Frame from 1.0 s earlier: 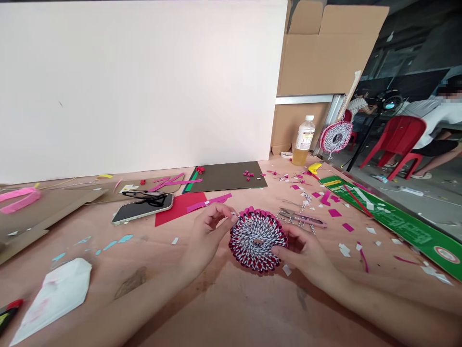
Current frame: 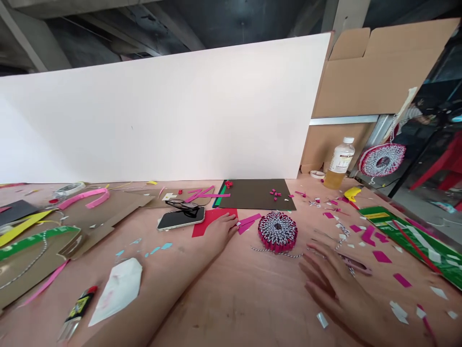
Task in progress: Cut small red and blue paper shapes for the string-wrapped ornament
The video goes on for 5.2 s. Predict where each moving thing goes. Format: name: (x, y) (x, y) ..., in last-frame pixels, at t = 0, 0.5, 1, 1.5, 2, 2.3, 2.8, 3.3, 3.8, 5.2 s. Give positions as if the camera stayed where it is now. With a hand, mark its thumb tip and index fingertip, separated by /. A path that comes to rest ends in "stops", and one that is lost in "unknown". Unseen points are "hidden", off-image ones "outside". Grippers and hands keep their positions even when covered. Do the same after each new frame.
red paper sheet: (211, 221) (211, 221) (211, 221) (211, 221) (209, 237) (211, 235) (211, 233) (212, 232) (221, 222) outside
long pink paper strip: (249, 221) (245, 217) (230, 168) (234, 197) stops
left hand: (238, 227)/(240, 224) (230, 220)/(231, 226) (225, 182)/(221, 182) (223, 199)/(222, 196) (223, 223)/(222, 220) (223, 222)/(222, 218) (223, 222)/(222, 219) (220, 221)/(219, 217) (235, 209)/(233, 211) (250, 298)/(250, 253)
right hand: (313, 282)/(304, 255) (311, 280)/(300, 271) (313, 280)/(301, 274) (315, 283)/(302, 273) (312, 284)/(303, 278) (314, 283)/(304, 279) (314, 279)/(306, 280) (314, 278)/(307, 281) (314, 278)/(306, 280) (278, 265)/(268, 253)

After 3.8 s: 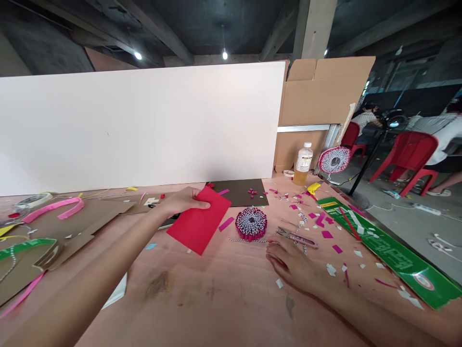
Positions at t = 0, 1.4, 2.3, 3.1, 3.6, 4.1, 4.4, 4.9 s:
red paper sheet: (199, 220) (245, 313) (258, 286) (258, 289) (256, 284) stops
pink-handled scissors: (297, 238) (297, 238) (297, 238) (297, 238) (302, 232) (317, 223) stops
loose black-and-white string: (260, 243) (260, 243) (260, 243) (260, 243) (275, 233) (287, 224) (288, 222) (299, 224)
left hand: (213, 208)/(212, 211) (224, 278)/(226, 244) (270, 324)/(289, 309) (269, 329)/(289, 308) (269, 310)/(282, 296) (275, 314)/(285, 306) stops
right hand: (275, 257)/(269, 259) (249, 251)/(241, 242) (281, 265)/(274, 253) (282, 264)/(274, 254) (284, 253)/(278, 243) (291, 240)/(287, 235) stops

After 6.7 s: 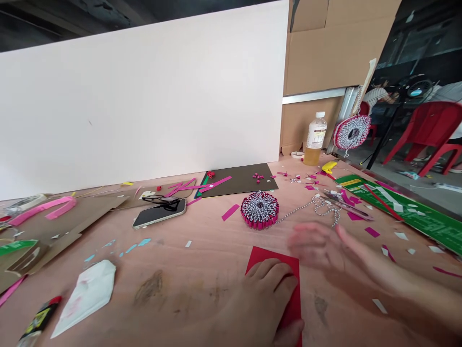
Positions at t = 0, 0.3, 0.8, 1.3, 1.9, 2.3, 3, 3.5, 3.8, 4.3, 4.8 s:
round string-wrapped ornament with pink rim: (260, 209) (260, 209) (260, 209) (265, 204) (285, 224) (290, 224) (294, 224) (297, 220) (298, 214) (295, 206) (294, 204)
left hand: (303, 331)/(304, 288) (287, 292)/(296, 288) (283, 229)/(280, 194) (279, 211)/(282, 192) (270, 199)/(285, 193) (285, 219)/(288, 210) (280, 208)/(286, 204) (286, 213)/(292, 202) (284, 211)/(290, 201) (278, 209)/(285, 201) (280, 210)/(280, 194)
right hand: (318, 234)/(294, 233) (309, 252)/(296, 232) (300, 253)/(290, 238) (309, 236)/(302, 229) (309, 233)/(303, 211) (317, 224)/(312, 212) (320, 213)/(318, 226) (324, 212)/(321, 220) (326, 210)/(324, 220) (327, 211)/(315, 206) (327, 212)/(316, 207)

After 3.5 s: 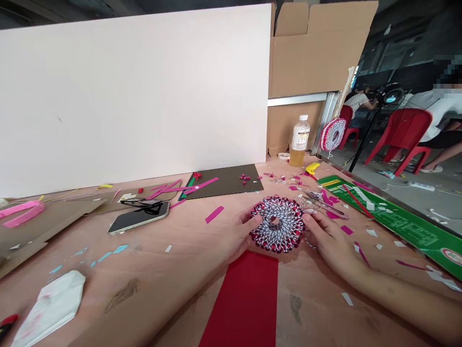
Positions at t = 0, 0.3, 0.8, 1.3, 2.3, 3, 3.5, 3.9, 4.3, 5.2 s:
round string-wrapped ornament with pink rim: (276, 224) (277, 217) (276, 209) (275, 208) (275, 212) (273, 222) (269, 227) (270, 227) (270, 226) (279, 232)
left hand: (265, 217)/(272, 205) (264, 215)/(271, 204) (259, 213)/(266, 205) (261, 214)/(262, 198) (257, 214)/(260, 199) (239, 212)/(275, 206) (241, 201)/(277, 211) (246, 205)/(272, 214) (240, 202)/(272, 209) (267, 221)/(272, 215)
right hand: (302, 215)/(300, 223) (304, 212)/(302, 223) (304, 214)/(295, 209) (304, 215)/(296, 209) (303, 215)/(295, 210) (301, 218)/(292, 216) (298, 222)/(288, 216) (300, 222)/(291, 216) (299, 222)/(290, 216) (306, 215)/(297, 217)

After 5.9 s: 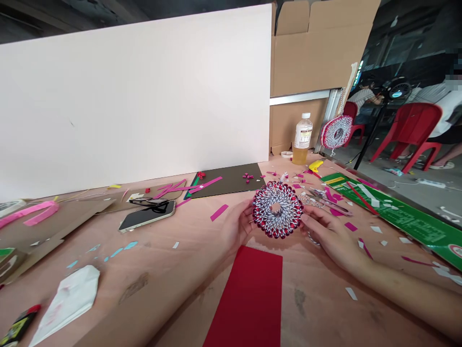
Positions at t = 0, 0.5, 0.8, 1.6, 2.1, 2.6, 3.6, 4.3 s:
round string-wrapped ornament with pink rim: (276, 209) (279, 209) (279, 210) (277, 212) (278, 211) (278, 212) (275, 219) (277, 217)
left hand: (251, 201)/(261, 200) (257, 209)/(263, 201) (259, 208)/(264, 200) (258, 210)/(262, 200) (263, 211)/(264, 200) (258, 211)/(264, 203) (255, 214)/(268, 206) (278, 262)/(268, 194)

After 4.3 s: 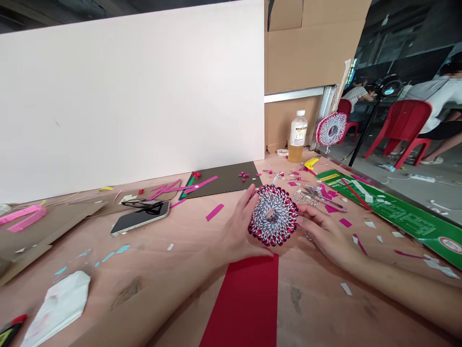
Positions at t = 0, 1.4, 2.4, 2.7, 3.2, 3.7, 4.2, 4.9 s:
round string-wrapped ornament with pink rim: (272, 216) (280, 236) (285, 227) (284, 227) (284, 227) (282, 214) (239, 213) (247, 228)
left hand: (274, 261)/(262, 193) (280, 285)/(276, 204) (241, 212)/(271, 201) (247, 206)/(283, 212) (243, 202)/(282, 214) (261, 213)/(267, 208) (256, 218)/(270, 206) (258, 198)/(286, 205)
right hand: (295, 215)/(289, 212) (289, 264)/(286, 204) (292, 256)/(299, 200) (290, 255)/(298, 200) (290, 257)/(299, 199) (290, 248)/(301, 197) (296, 230)/(293, 205) (293, 236)/(287, 215)

